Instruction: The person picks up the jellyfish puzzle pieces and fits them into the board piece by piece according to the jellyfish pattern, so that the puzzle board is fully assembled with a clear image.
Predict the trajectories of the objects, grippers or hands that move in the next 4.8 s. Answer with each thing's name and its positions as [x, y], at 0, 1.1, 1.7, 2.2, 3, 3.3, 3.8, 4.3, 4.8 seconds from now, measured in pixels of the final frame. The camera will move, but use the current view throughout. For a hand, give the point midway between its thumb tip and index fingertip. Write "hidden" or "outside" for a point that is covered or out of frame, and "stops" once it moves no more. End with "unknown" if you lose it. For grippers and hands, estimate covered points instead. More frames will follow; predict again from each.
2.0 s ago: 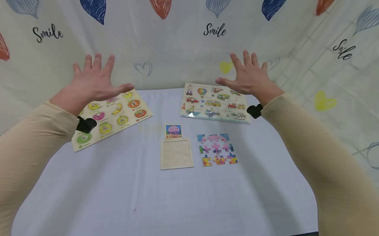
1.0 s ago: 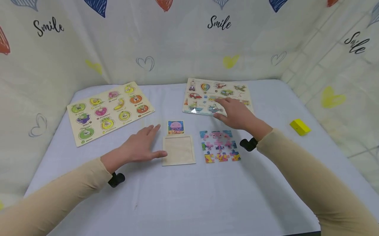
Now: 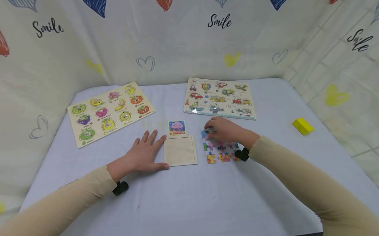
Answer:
blue corner jigsaw piece with pink patch: [205, 134] [197, 133] [174, 141] [170, 142] stops
right hand: [210, 135] [202, 132] [180, 139] [177, 141] [177, 141] [177, 140] [194, 129] [218, 127] [222, 133]

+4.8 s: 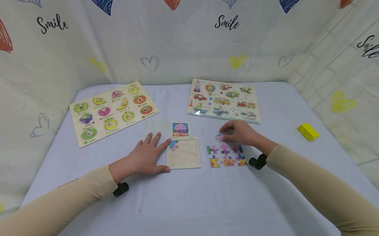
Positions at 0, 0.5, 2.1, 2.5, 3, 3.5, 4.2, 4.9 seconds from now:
pink jellyfish head jigsaw piece: [221, 138] [221, 138] [185, 142] [181, 143] stops
right hand: [226, 136] [226, 138] [192, 140] [189, 142] [189, 142] [190, 143] [191, 143] [197, 138]

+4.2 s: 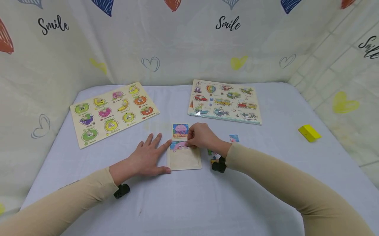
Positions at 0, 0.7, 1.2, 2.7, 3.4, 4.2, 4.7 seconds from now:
blue corner jigsaw piece with pink edge: [234, 138] [234, 138] hidden [214, 135] [193, 144] stops
right hand: [191, 144] [198, 139] [227, 132] [219, 134] [199, 143] stops

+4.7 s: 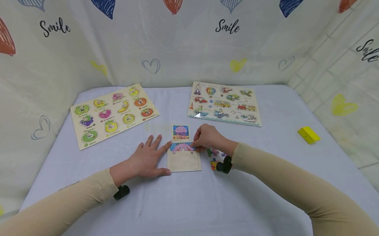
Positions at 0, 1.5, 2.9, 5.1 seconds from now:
green seaweed and pink jigsaw piece: [212, 152] [212, 152] [210, 151] [175, 155]
right hand: [198, 146] [198, 145] [216, 151] [181, 153]

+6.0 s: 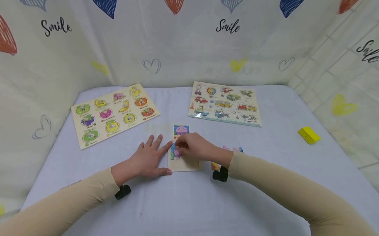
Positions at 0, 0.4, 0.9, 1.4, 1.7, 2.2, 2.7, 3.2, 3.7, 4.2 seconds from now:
right hand: [181, 151] [183, 156] [182, 160] unknown

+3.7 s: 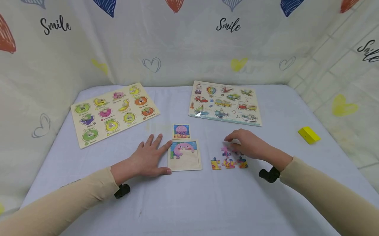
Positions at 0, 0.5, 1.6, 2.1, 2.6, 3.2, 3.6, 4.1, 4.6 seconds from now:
pink jellyfish tentacle jigsaw piece: [226, 151] [225, 151] [192, 151] [185, 154] stops
right hand: [232, 146] [229, 153] [200, 150] [190, 153] [190, 153] [189, 152] [189, 153] [190, 152] [210, 146]

